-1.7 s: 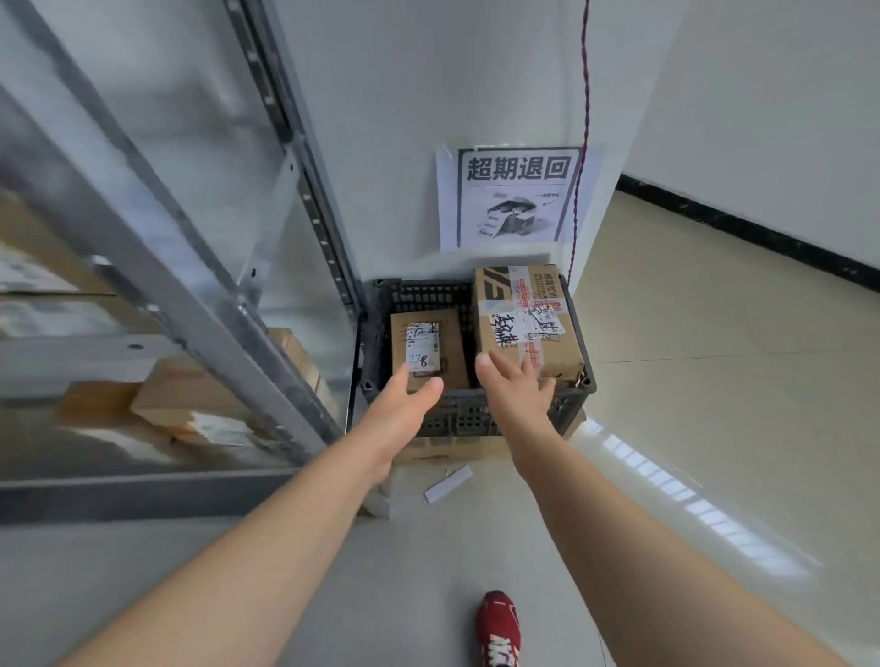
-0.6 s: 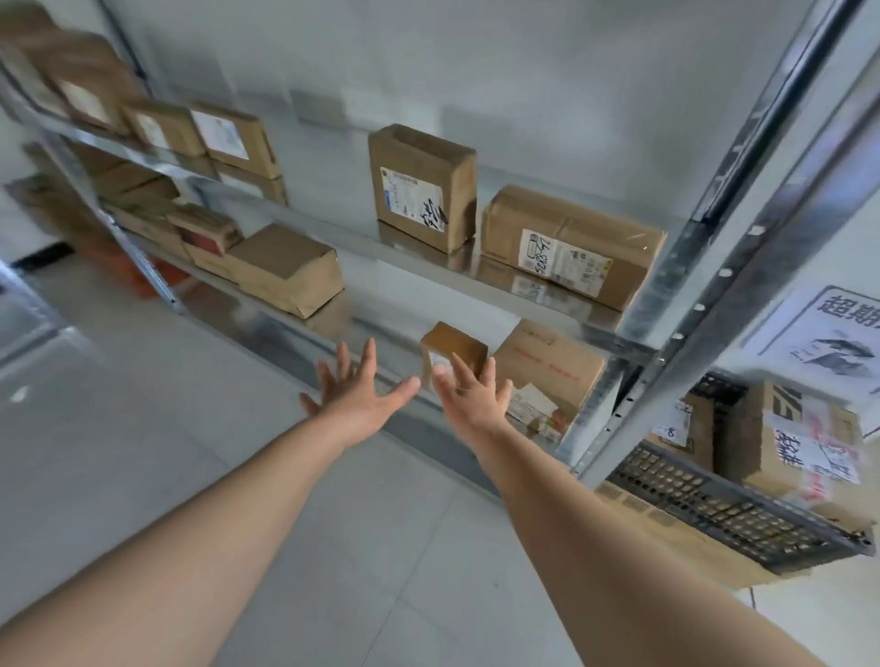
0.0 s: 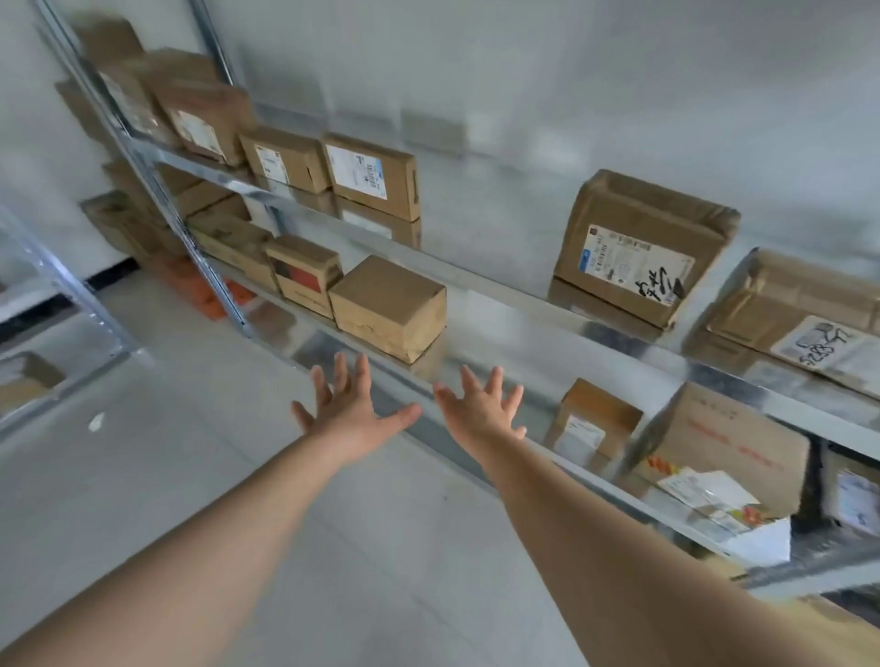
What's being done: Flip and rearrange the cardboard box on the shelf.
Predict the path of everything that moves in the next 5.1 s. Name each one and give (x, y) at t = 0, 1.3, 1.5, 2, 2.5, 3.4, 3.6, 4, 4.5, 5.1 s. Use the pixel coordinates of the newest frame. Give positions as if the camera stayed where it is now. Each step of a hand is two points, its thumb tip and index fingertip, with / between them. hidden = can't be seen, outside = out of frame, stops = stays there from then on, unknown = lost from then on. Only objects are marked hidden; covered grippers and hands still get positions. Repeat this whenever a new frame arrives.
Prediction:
large creased cardboard box with handwritten number: (389, 307) (389, 307) (389, 307) (389, 311) (373, 308) (360, 304) (362, 305) (368, 308) (365, 306) (357, 307)
left hand: (420, 403)/(360, 348) (347, 275)/(326, 259) (356, 277)/(339, 263) (356, 278)/(349, 281) (341, 290)/(336, 282) (302, 279)/(316, 282) (310, 284)/(313, 287) (319, 297)/(321, 288) (307, 297)/(330, 293) (299, 297)/(308, 302)
right hand: (441, 379)/(464, 362) (384, 296)/(415, 302) (400, 299)/(429, 306) (413, 308)/(422, 315) (385, 321)/(407, 319) (374, 340)/(381, 333) (376, 340)/(385, 333) (376, 343)/(388, 337) (382, 347)/(393, 341) (389, 347)/(398, 342)

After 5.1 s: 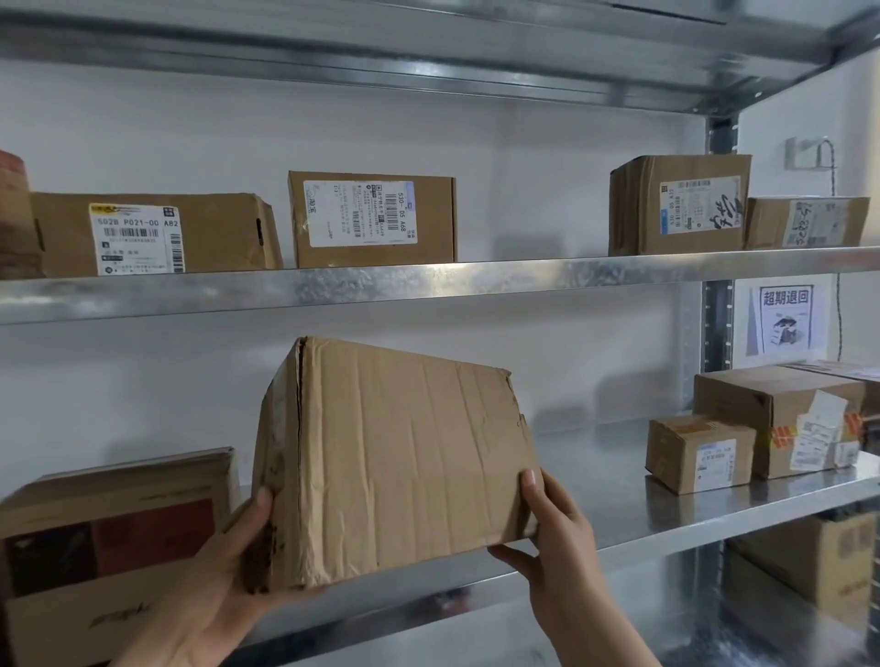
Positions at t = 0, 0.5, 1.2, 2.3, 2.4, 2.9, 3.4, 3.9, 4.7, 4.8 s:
large creased cardboard box with handwritten number: (395, 461) (398, 450) (403, 445) (434, 458) (433, 457) (410, 447) (405, 458) (392, 488) (391, 502) (395, 500)
left hand: (268, 490)/(304, 485) (283, 486)/(313, 481) (337, 465)/(343, 451) (412, 511)/(392, 455) (413, 508)/(398, 451) (449, 529)/(377, 429) (298, 444)/(283, 446) (289, 492)/(268, 491) (304, 542)/(282, 523) (295, 532)/(267, 510)
right hand: (522, 472)/(514, 466) (528, 474)/(522, 463) (496, 452)/(476, 448) (489, 476)/(474, 475) (494, 474)/(479, 475) (529, 475)/(500, 468) (509, 502)/(489, 497) (517, 460)/(488, 488) (446, 493)/(487, 466) (446, 480)/(507, 447)

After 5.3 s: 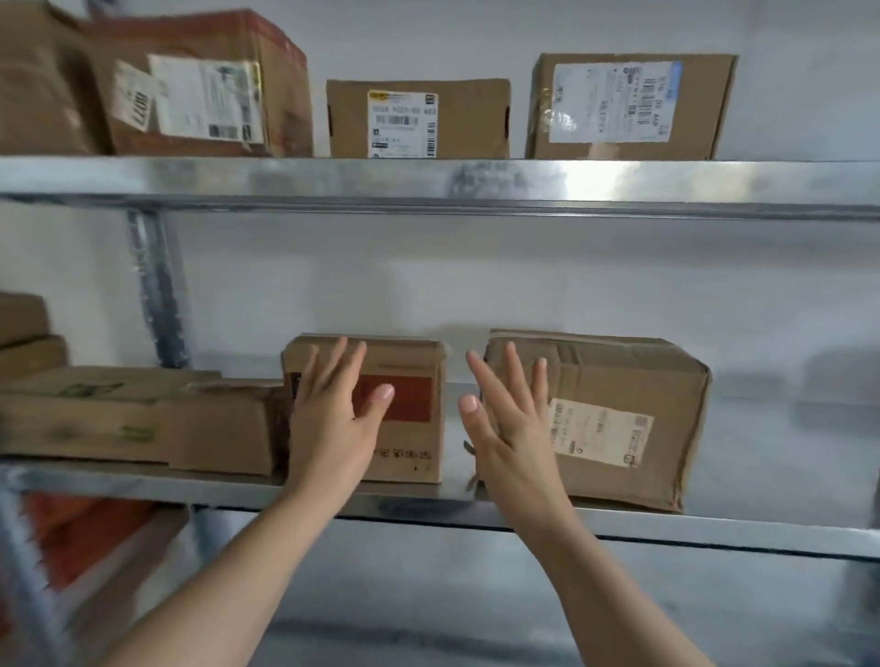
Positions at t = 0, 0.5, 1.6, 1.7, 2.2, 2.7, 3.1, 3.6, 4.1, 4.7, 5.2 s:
Royalstar cardboard box with red and black panel: (367, 408) (367, 408) (361, 411) (357, 408) (355, 385) (357, 384) (355, 368) (354, 362) (366, 360) (329, 379) (317, 380)
left hand: (387, 381)/(358, 335) (300, 355)/(249, 328) (290, 347)/(296, 335) (281, 346)/(290, 329) (263, 333)/(281, 322) (284, 359)/(280, 328) (281, 388)/(282, 308) (281, 388)/(260, 296) (291, 399)/(263, 298) (313, 413)/(311, 325) (324, 428)/(307, 323)
right hand: (457, 387)/(462, 346) (408, 383)/(458, 363) (410, 408)/(416, 405) (416, 404)/(418, 396) (419, 384)/(421, 373) (420, 375)/(424, 372) (405, 361)/(418, 363) (403, 365)/(407, 366) (412, 395)/(447, 375) (357, 433)/(398, 346) (335, 430)/(362, 338)

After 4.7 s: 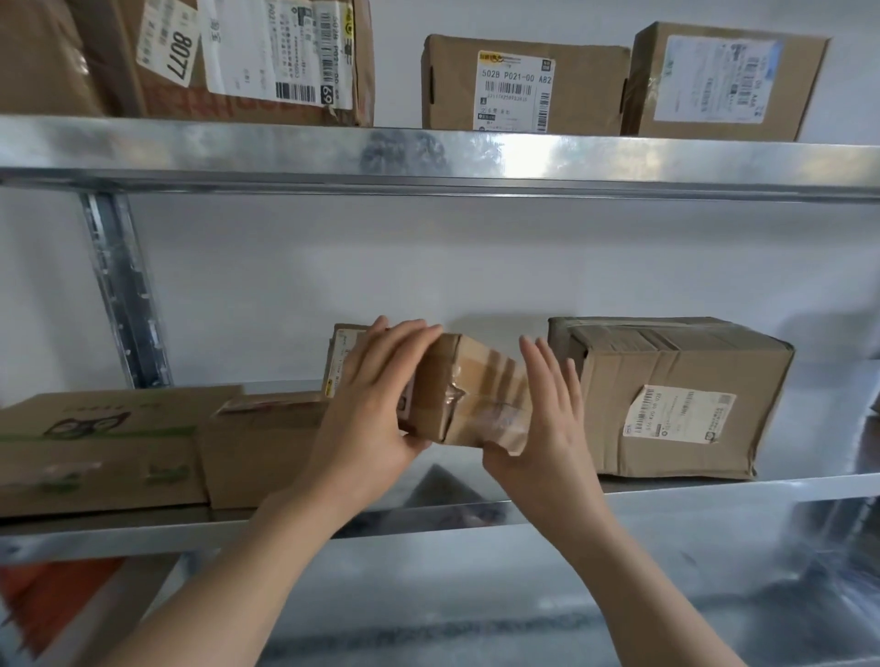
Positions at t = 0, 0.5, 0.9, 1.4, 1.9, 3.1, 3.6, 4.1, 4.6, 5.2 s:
Royalstar cardboard box with red and black panel: (429, 385) (421, 387) (449, 378) (449, 389) (462, 418) (453, 430) stops
small taped cardboard box with red stamp: (264, 450) (264, 450) (264, 450) (264, 450) (264, 450) (264, 450) (264, 450) (281, 427) (261, 416) (255, 419)
left hand: (433, 426)/(433, 327) (454, 442)/(442, 326) (386, 430)/(320, 312) (370, 395)/(362, 348) (359, 387)/(364, 356) (90, 434)/(171, 402) (181, 361)/(221, 395) (164, 341)/(213, 371) (117, 372)/(205, 389) (108, 357)/(194, 360)
right hand: (488, 443)/(523, 343) (472, 444)/(498, 339) (514, 454)/(522, 341) (505, 454)/(529, 332) (519, 391)/(526, 377) (328, 417)/(326, 398) (342, 387)/(356, 394) (354, 371)/(353, 378) (348, 383)/(332, 391) (360, 361)/(339, 372)

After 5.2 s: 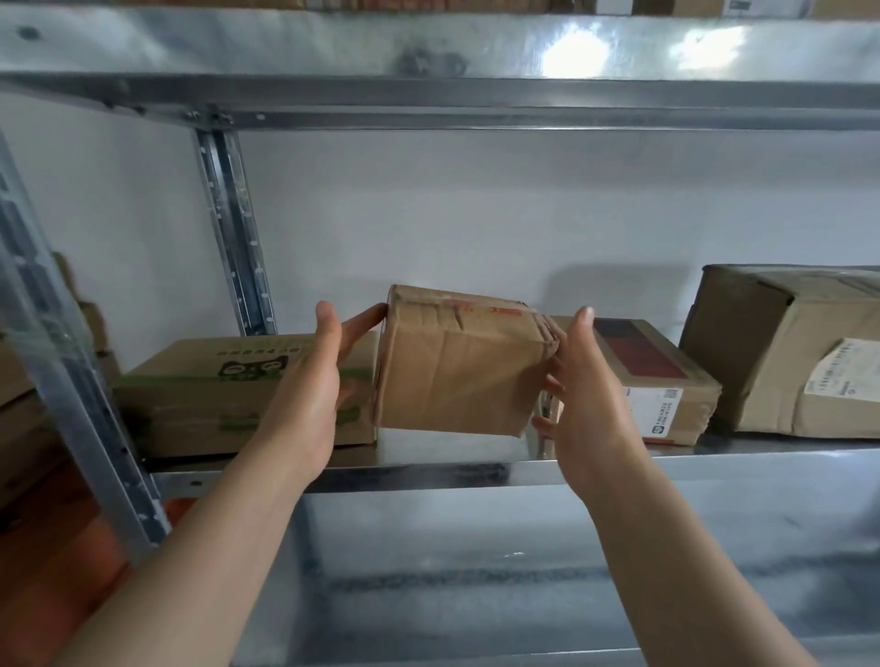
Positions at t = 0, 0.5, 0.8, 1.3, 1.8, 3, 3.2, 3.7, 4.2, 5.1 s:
small taped cardboard box with red stamp: (463, 362) (464, 365) (473, 356) (458, 343) (471, 333) (480, 344) (478, 339) (479, 336) (455, 328) (492, 369)
left hand: (324, 292)/(389, 299) (377, 354)/(376, 306) (391, 345)/(420, 339) (396, 340)/(417, 330) (456, 369)/(445, 319) (472, 406)/(436, 291) (493, 417)/(415, 267) (445, 413)/(380, 282) (443, 391)/(381, 257) (464, 417)/(450, 280)
right hand: (579, 302)/(525, 317) (542, 309)/(528, 338) (532, 320)/(525, 329) (486, 322)/(543, 293) (500, 335)/(507, 290) (449, 357)/(540, 291) (500, 336)/(541, 312) (534, 330)/(521, 328) (539, 322)/(530, 336) (540, 302)/(500, 337)

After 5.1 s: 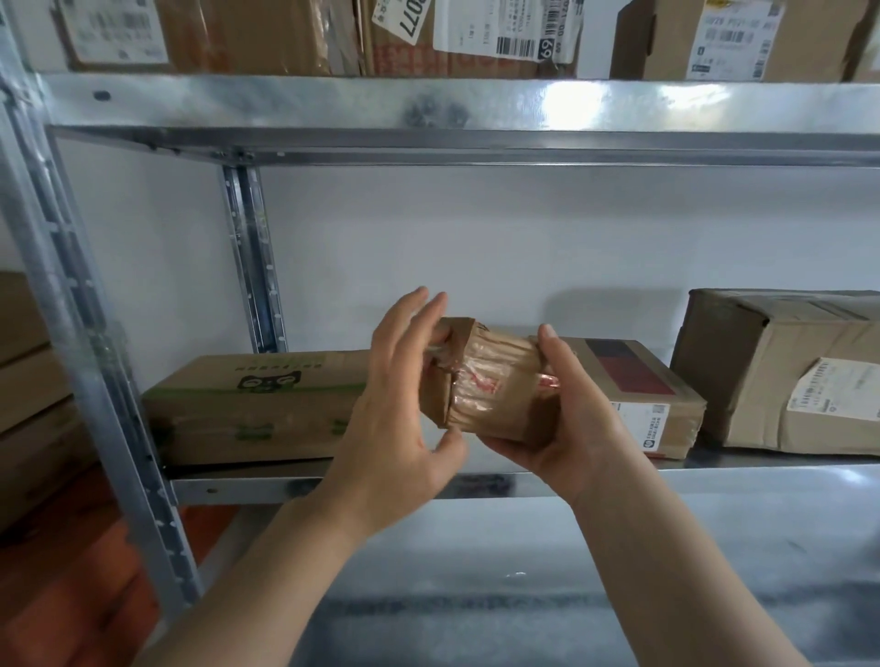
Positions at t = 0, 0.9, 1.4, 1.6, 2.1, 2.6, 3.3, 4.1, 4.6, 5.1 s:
small taped cardboard box with red stamp: (488, 381) (454, 396) (451, 372) (446, 365) (453, 378) (460, 393) (468, 395) stops
left hand: (463, 423)/(450, 301) (359, 306)/(427, 376) (381, 360)/(397, 355) (374, 373)/(378, 341) (326, 335)/(391, 348) (354, 349)/(394, 364) (399, 354)/(423, 369) (384, 349)/(402, 368) (100, 347)/(140, 370) (154, 380)/(161, 357)
right hand: (531, 321)/(497, 353) (540, 339)/(493, 377) (537, 339)/(499, 363) (508, 365)/(498, 360) (507, 414)/(491, 354) (483, 368)/(484, 356) (517, 351)/(524, 344) (545, 362)/(547, 331) (362, 361)/(370, 354) (324, 397)/(336, 360)

